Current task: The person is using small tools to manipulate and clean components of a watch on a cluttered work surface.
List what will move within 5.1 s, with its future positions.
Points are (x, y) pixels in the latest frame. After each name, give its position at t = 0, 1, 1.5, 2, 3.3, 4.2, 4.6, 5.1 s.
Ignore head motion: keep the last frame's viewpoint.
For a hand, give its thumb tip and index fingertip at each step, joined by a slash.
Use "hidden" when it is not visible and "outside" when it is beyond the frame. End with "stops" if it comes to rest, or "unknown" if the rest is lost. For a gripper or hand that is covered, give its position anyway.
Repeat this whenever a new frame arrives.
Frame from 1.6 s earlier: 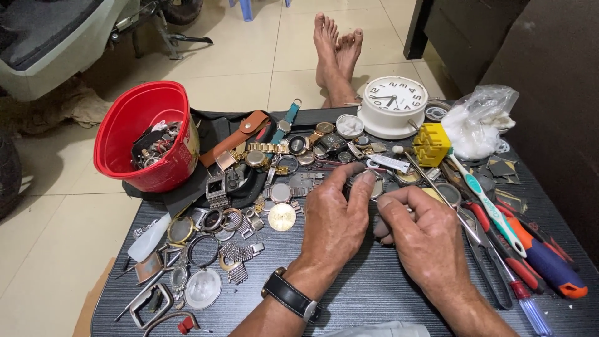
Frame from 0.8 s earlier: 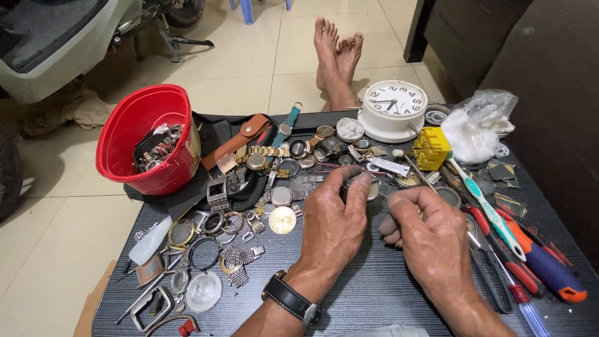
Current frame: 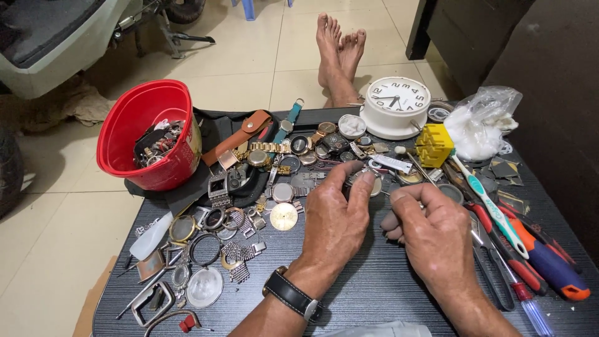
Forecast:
silver wristwatch with metal bracelet: (371, 185) (379, 194) (373, 187) (364, 183) (368, 187) stops
left hand: (369, 178)/(362, 167) (369, 184)/(366, 158) (367, 183)/(362, 162) (352, 175)/(348, 158) (357, 178)/(353, 168) stops
right hand: (398, 198)/(389, 204) (394, 196)/(394, 188) (396, 195)/(393, 190) (388, 200)/(383, 202) (394, 199)/(389, 200) (390, 202)/(386, 209) stops

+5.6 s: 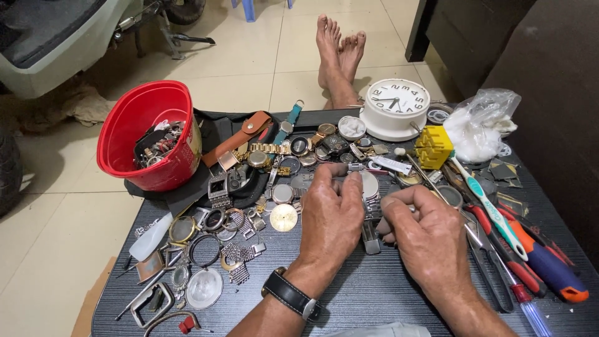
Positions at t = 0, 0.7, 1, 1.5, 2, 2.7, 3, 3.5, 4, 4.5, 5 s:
silver wristwatch with metal bracelet: (368, 186) (368, 187) (369, 188) (370, 189) (372, 190) (370, 193) (368, 187) (394, 185) (409, 194) (405, 198) (398, 197)
small thin metal screwdriver: (411, 208) (410, 207) (418, 203) (417, 203) (418, 203) (419, 203) (409, 204) (424, 195) (437, 194) (435, 195) (429, 195)
left hand: (355, 177)/(348, 169) (356, 178)/(348, 169) (356, 178)/(351, 169) (354, 179)/(353, 171) (361, 182)/(363, 171) (360, 183)/(364, 171) (356, 180)/(356, 167) (393, 198)/(382, 171) (394, 213)/(392, 207) (390, 201)/(371, 213) (375, 174)/(367, 169)
right hand: (387, 205)/(383, 212) (387, 205)/(381, 212) (393, 200)/(390, 200) (394, 199)/(390, 202) (393, 197)/(391, 201) (395, 197)/(391, 201) (405, 197)/(401, 179) (407, 199)/(410, 178) (424, 192)/(423, 176) (418, 194)/(419, 179) (410, 194)/(409, 181)

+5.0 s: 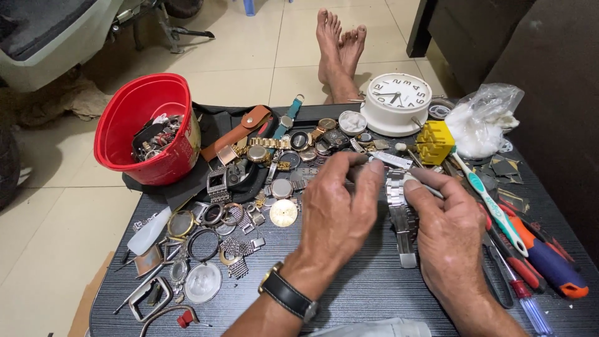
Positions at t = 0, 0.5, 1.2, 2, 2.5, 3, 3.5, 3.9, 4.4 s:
silver wristwatch with metal bracelet: (398, 191) (375, 187) (365, 184) (363, 185) (364, 186) (371, 194) (369, 192) stops
small thin metal screwdriver: (430, 189) (414, 188) (413, 195) (415, 195) (414, 193) (417, 188) (416, 191) stops
left hand: (375, 168)/(367, 162) (360, 179)/(363, 174) (354, 176)/(350, 162) (357, 177)/(351, 161) (357, 177)/(357, 165) (364, 185)/(368, 175) (362, 182)/(360, 174) (369, 180)/(367, 180) (362, 167)/(363, 182)
right hand: (410, 188)/(410, 175) (400, 189)/(391, 178) (393, 192)/(389, 193) (395, 191)/(393, 190) (394, 191)/(394, 191) (400, 187)/(399, 181) (398, 190)/(396, 182) (400, 189)/(398, 181) (400, 193)/(396, 195)

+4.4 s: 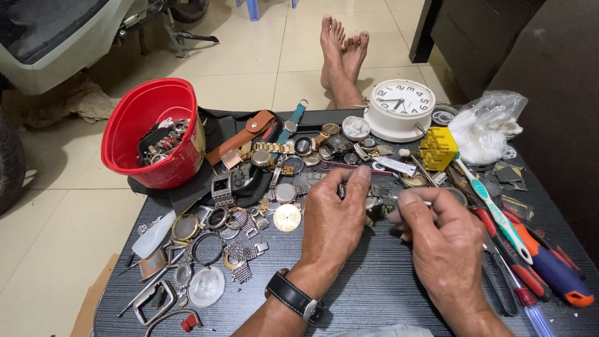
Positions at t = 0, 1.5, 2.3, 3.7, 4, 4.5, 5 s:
left hand: (368, 174)/(369, 189) (373, 186)/(373, 192) stops

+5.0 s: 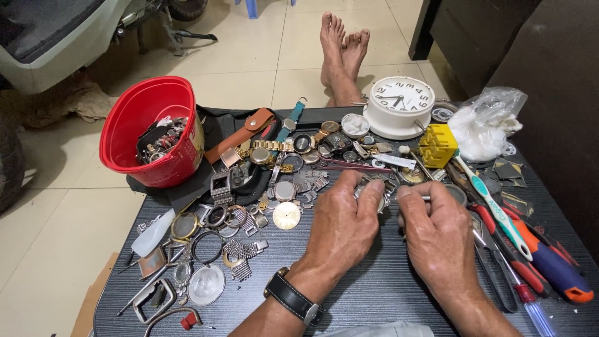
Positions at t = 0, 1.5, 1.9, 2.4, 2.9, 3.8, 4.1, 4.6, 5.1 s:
silver wristwatch with metal bracelet: (376, 195) (369, 189) (372, 192) (368, 194) (362, 191) (370, 195) stops
small thin metal screwdriver: (422, 198) (420, 200) (421, 199) (421, 199) (416, 203) (416, 202) (402, 207) (407, 204) (412, 205)
left hand: (376, 187)/(369, 187) (374, 184)/(365, 180) (379, 189)/(372, 188) (383, 192)/(369, 189) (375, 187)/(364, 184) (366, 182)/(358, 173) (361, 180)/(360, 180) (364, 181)/(362, 195) (361, 177)/(359, 192)
right hand: (406, 192)/(401, 204) (401, 195)/(399, 207) (404, 192)/(400, 203) (403, 195)/(400, 204) (397, 200)/(396, 213) (396, 200)/(395, 210) (384, 207)/(383, 216) (388, 203)/(388, 211) (392, 203)/(393, 208)

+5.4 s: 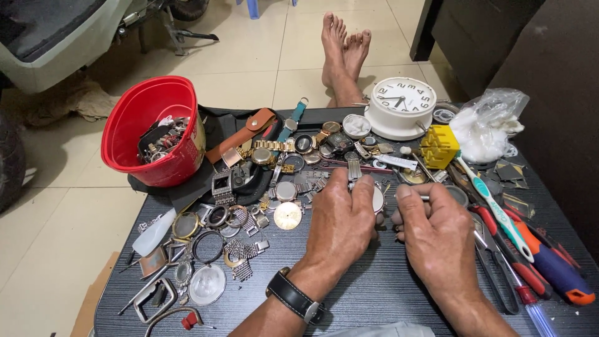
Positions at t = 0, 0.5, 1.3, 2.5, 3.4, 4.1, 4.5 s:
small thin metal screwdriver: (421, 198) (422, 198) (408, 194) (412, 207) (404, 207) (399, 210) (417, 203)
left hand: (368, 183)/(365, 190) (369, 184)/(367, 196) (371, 183)/(365, 182) (371, 179)/(358, 172) (371, 180)/(358, 172) (376, 183)/(362, 177) (365, 184)/(363, 170)
right hand: (402, 193)/(399, 200) (403, 193)/(400, 201) (379, 211)/(393, 183) (406, 210)/(397, 204) (397, 211)/(391, 206) (382, 215)/(379, 210) (402, 207)/(398, 194)

